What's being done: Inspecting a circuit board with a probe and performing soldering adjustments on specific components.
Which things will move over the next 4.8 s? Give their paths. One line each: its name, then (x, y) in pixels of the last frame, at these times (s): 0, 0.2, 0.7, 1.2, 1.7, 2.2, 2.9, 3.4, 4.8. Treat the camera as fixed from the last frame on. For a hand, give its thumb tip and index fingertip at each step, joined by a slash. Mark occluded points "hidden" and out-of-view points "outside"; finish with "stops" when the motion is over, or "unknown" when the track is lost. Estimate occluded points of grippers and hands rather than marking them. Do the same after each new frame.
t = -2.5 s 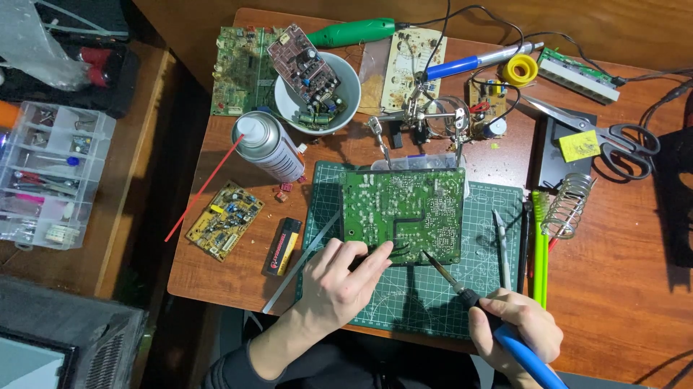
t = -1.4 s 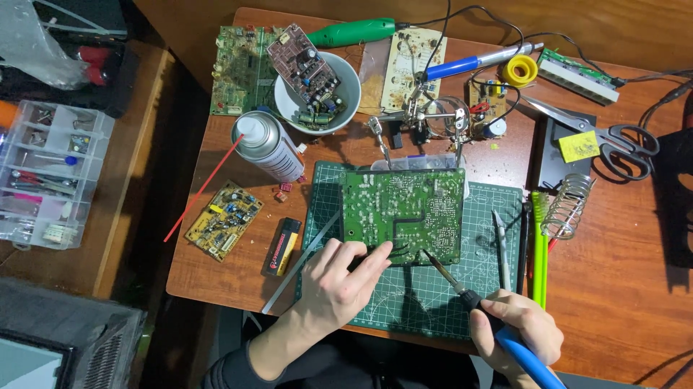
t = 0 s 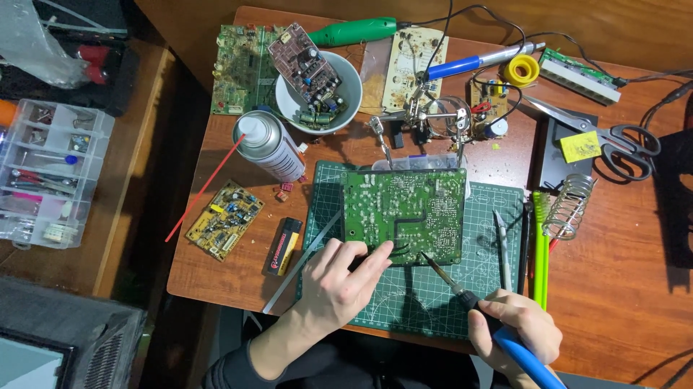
blue-handled soldering iron with black collar: (493, 323) (496, 325) (494, 321) (534, 330) (534, 322) stops
black tweezers: (386, 253) (386, 252) (386, 253) (382, 270) (419, 303) (423, 284) (431, 281) stops
left hand: (386, 255)/(389, 243) (386, 255)/(389, 243) (386, 256)/(389, 244) (396, 281)/(398, 264) (422, 312)/(411, 298) (422, 288)/(422, 282) (407, 286)/(433, 274) stops
right hand: (472, 309)/(482, 311) (476, 311)/(485, 311) (474, 307)/(483, 308) (514, 313)/(524, 315) (510, 305)/(524, 304) stops

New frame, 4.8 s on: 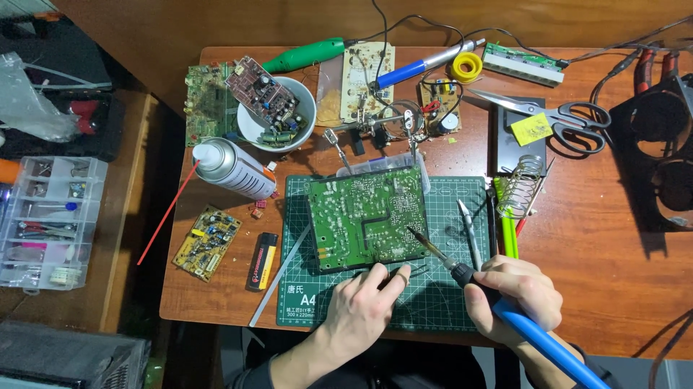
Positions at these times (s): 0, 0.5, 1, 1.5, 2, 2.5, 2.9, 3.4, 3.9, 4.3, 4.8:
blue-handled soldering iron with black collar: (493, 298) (493, 298) (493, 298) (499, 304) (504, 307) stops
left hand: (382, 283)/(405, 267) (394, 281)/(407, 270) (385, 280)/(406, 271) (395, 276)/(395, 275) (398, 276)/(395, 276) (395, 278)/(395, 277) (391, 283)/(391, 270) (393, 281)/(394, 272) (384, 276)/(392, 276) (391, 278)/(393, 274) (383, 277)/(393, 278)
right hand: (469, 283)/(480, 281) (470, 283)/(480, 281) (469, 283)/(480, 280) (480, 289)/(489, 284) (487, 293)/(497, 286) (487, 301)/(495, 294) stops

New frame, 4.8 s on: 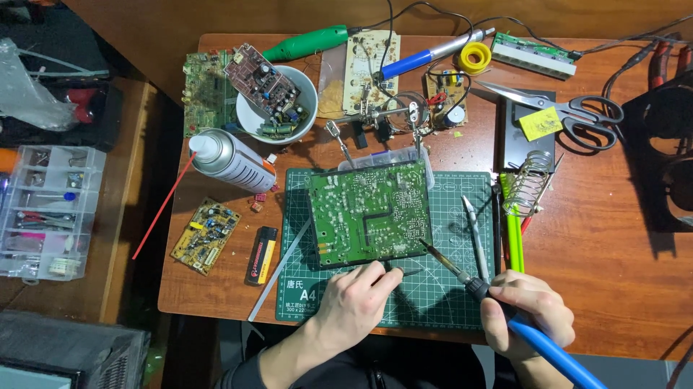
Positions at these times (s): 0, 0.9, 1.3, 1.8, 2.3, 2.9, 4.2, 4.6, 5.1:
blue-handled soldering iron with black collar: (507, 312) (500, 314) (476, 318) (468, 318) (458, 315) stops
black tweezers: (398, 273) (381, 260) (365, 260) (363, 258) (364, 256) (363, 256) (363, 254) (361, 255) (353, 256)
left hand: (385, 273)/(395, 275) (380, 264)/(379, 256) (365, 261)/(362, 257) (363, 260)/(362, 256) (364, 259)/(361, 254) (363, 259)/(362, 253) (362, 259)/(362, 251) (361, 259)/(359, 251) (354, 262)/(352, 249)
right hand: (489, 299)/(499, 294) (482, 300)/(491, 295) (456, 306)/(464, 303) (449, 307)/(459, 303) (439, 304)/(446, 300) (434, 299)/(441, 299) stops

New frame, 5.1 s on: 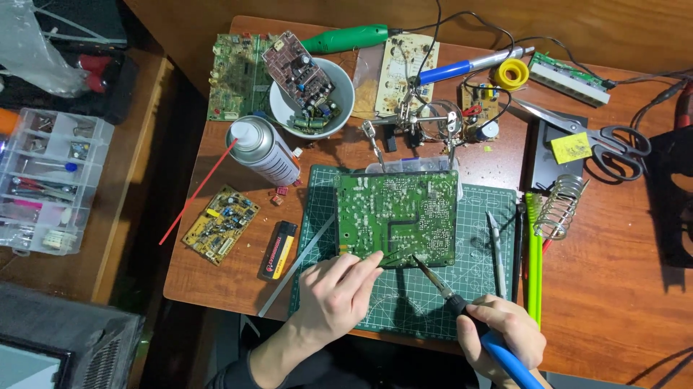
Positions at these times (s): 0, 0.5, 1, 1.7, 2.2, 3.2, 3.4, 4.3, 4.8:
blue-handled soldering iron with black collar: (480, 328) (480, 329) (480, 327) (481, 327) (481, 328) (483, 327) (483, 326) (533, 347) (527, 345)
right hand: (460, 314)/(469, 312) (462, 314)/(469, 311) (463, 313)/(471, 310) (463, 313)/(472, 312) (463, 312)/(472, 311) (466, 314)/(475, 310) (466, 311)/(474, 309) (531, 327)/(529, 332) (524, 325)/(521, 333)

